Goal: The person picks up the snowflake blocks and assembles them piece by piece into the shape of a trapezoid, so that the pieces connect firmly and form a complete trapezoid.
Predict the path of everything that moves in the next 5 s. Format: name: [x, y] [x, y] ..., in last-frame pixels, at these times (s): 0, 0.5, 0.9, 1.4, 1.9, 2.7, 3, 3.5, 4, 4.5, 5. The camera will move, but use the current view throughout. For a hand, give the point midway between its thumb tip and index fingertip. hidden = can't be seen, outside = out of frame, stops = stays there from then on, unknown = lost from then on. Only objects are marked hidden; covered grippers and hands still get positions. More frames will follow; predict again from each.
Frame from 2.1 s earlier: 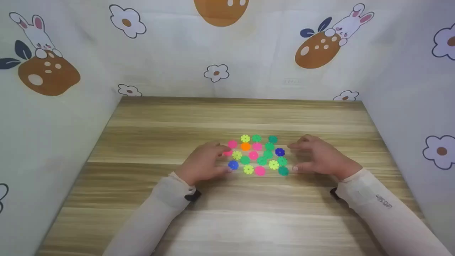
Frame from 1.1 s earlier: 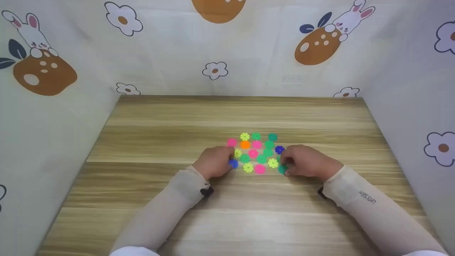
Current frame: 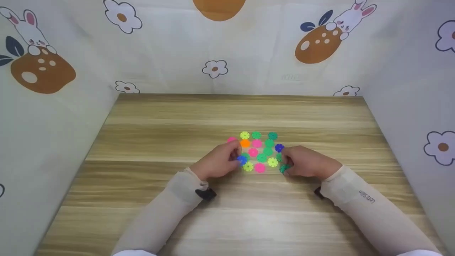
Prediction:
blue snowflake block: [241, 160] [251, 153] [253, 155] [255, 157] [256, 159] [256, 160] [255, 157] [250, 152] stops
teal snowflake block: [284, 169] [273, 152] [269, 153] [265, 156] [265, 158] [265, 159] [264, 157] [260, 152] stops
left hand: [237, 162] [245, 155] [248, 157] [250, 158] [251, 161] [252, 162] [254, 159] [248, 154] stops
right hand: [283, 172] [268, 158] [266, 156] [262, 158] [261, 161] [260, 163] [260, 160] [268, 150] [277, 159] [279, 163] [283, 165]

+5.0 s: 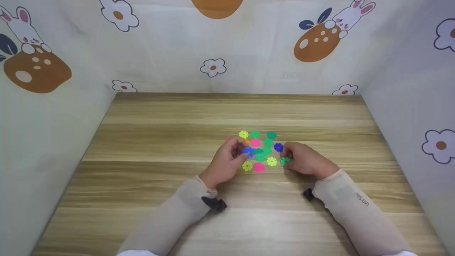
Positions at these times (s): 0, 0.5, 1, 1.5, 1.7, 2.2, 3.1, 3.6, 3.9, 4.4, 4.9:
blue snowflake block: [249, 151] [248, 152] [249, 154] [249, 154] [250, 154] [251, 154] [251, 155] [247, 153] [243, 155] [240, 154] [240, 153]
teal snowflake block: [258, 151] [258, 152] [258, 154] [259, 154] [260, 154] [260, 154] [259, 156] [256, 154] [251, 155] [249, 153] [248, 152]
green snowflake block: [285, 161] [275, 151] [269, 153] [268, 152] [267, 152] [268, 152] [266, 154] [264, 151] [260, 154] [257, 152] [256, 152]
right hand: [282, 164] [273, 152] [268, 154] [266, 154] [266, 154] [267, 155] [265, 156] [264, 152] [261, 154] [269, 161] [274, 171]

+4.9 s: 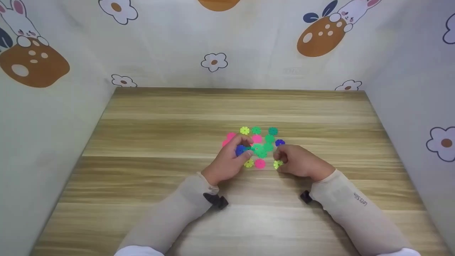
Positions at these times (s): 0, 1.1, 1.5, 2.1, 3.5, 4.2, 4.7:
yellow snowflake block: [278, 164] [269, 145] [268, 148] [267, 150] [266, 146] stops
right hand: [275, 168] [267, 148] [265, 150] [264, 151] [279, 154] [277, 148] [276, 144]

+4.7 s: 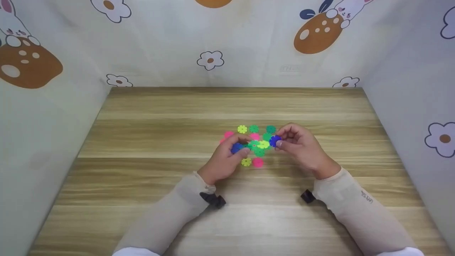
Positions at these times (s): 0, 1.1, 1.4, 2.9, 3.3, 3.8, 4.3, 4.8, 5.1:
green snowflake block: [254, 145] [254, 147] [254, 146] [252, 143] [251, 142] [251, 142] [248, 155] [244, 152] [243, 152]
yellow snowflake block: [264, 144] [264, 146] [264, 145] [261, 141] [260, 142] [260, 141] [256, 152] [252, 150] [250, 148]
dark blue snowflake block: [275, 142] [272, 144] [271, 143] [269, 139] [269, 139] [269, 139] [264, 146] [259, 142] [257, 141]
pink snowflake block: [257, 162] [257, 162] [257, 162] [269, 169] [269, 159] [272, 151] [269, 155] [270, 144] [269, 142]
right hand: [274, 142] [272, 145] [271, 146] [267, 171] [265, 159] [269, 147] [265, 152] [268, 143] [266, 143]

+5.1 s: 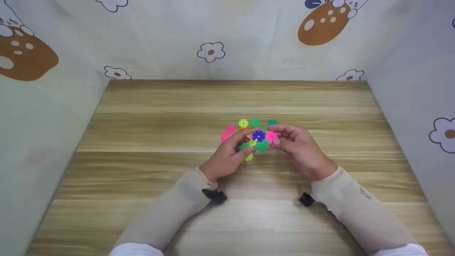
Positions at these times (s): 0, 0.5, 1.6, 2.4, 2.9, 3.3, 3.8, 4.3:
green snowflake block: hidden hidden hidden [267, 142] [275, 153] [277, 155] [277, 134] [278, 135]
right hand: [268, 138] [269, 137] [265, 142] [268, 148] [272, 155] [275, 156] [275, 134] [276, 135]

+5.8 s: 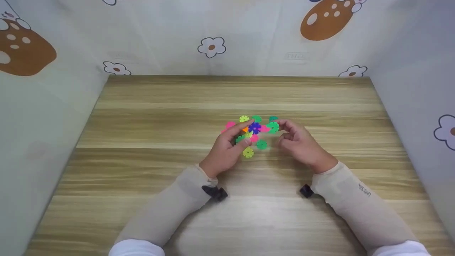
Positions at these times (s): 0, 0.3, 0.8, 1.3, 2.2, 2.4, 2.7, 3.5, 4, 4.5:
dark blue snowflake block: [255, 128] [254, 128] [255, 128] [254, 127] [252, 126] [253, 126] [253, 127] [256, 130] [251, 131] [241, 136]
pink snowflake block: [264, 129] [264, 128] [264, 128] [264, 128] [262, 127] [262, 127] [263, 128] [265, 132] [259, 130] [250, 134]
green snowflake block: [273, 127] [273, 127] [273, 127] [273, 126] [271, 125] [272, 125] [273, 126] [275, 131] [269, 129] [258, 130]
green snowflake block: [262, 144] [262, 144] [274, 155] [276, 136] [283, 127] [284, 128] [283, 128] [284, 133] [279, 130] [268, 128]
right hand: [271, 136] [263, 150] [273, 157] [274, 140] [279, 129] [279, 131] [279, 131] [279, 136] [274, 133] [268, 137]

